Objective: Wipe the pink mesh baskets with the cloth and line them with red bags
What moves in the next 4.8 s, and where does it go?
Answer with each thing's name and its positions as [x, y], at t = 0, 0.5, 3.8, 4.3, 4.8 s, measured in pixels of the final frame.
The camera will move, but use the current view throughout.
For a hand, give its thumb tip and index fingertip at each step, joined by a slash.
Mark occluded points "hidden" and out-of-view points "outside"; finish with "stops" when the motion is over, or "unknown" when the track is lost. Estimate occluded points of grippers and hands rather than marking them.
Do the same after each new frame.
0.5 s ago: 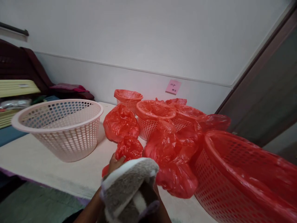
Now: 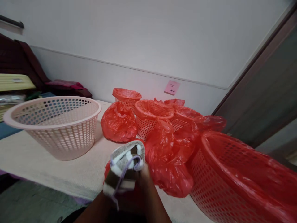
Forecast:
brown, grey and white striped cloth: [125, 167] [128, 154] [104, 174] [97, 170] [100, 167]
right hand: [137, 154]/[132, 155] [138, 150]/[136, 149] [127, 152]/[126, 147] [112, 161]/[107, 157] [114, 169]/[112, 158]

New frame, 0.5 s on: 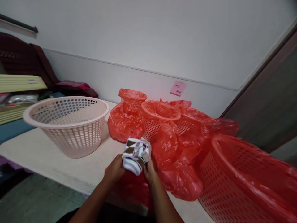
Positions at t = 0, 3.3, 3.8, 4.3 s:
brown, grey and white striped cloth: [136, 155] [115, 173] [108, 170] [111, 167]
left hand: [130, 162]/[130, 157] [111, 159]/[120, 164] [107, 166]/[109, 166] [104, 158]/[112, 157]
right hand: [144, 151]/[142, 149] [135, 153]/[133, 148] [120, 161]/[115, 157] [122, 169]/[120, 158]

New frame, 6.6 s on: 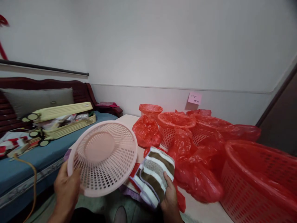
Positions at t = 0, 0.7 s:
brown, grey and white striped cloth: [155, 175] [151, 162]
pink mesh basket: [104, 156] [114, 186]
left hand: [83, 165]/[77, 155] [95, 214]/[101, 192]
right hand: [162, 171]/[156, 167] [141, 178]/[149, 160]

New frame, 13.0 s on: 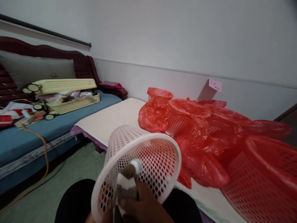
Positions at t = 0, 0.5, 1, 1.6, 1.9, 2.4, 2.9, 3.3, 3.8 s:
brown, grey and white striped cloth: [126, 185] [135, 159] [140, 147] [136, 149] [133, 152] [129, 158] [128, 202] [125, 201] hidden
pink mesh basket: hidden hidden [143, 172] [145, 171] [145, 172] [147, 175] [146, 168] [147, 166] [146, 164]
right hand: [124, 200]/[122, 183] [124, 148]/[120, 146] [140, 138]/[142, 137] [139, 142]/[137, 139] unknown

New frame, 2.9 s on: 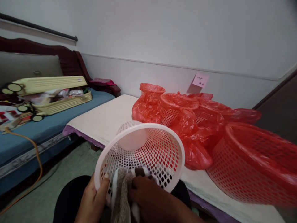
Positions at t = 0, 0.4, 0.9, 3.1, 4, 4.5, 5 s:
brown, grey and white striped cloth: [123, 189] [121, 189] hidden [127, 159] [96, 172] [120, 169] [117, 165]
pink mesh basket: [139, 159] [140, 156] [139, 155] [141, 162] [132, 157] [127, 154] [133, 146]
left hand: [108, 172]/[108, 166] [110, 164]/[109, 158] [104, 171]/[104, 165] [104, 168]/[106, 163] unknown
right hand: [133, 207]/[126, 199] [123, 201]/[119, 189] unknown

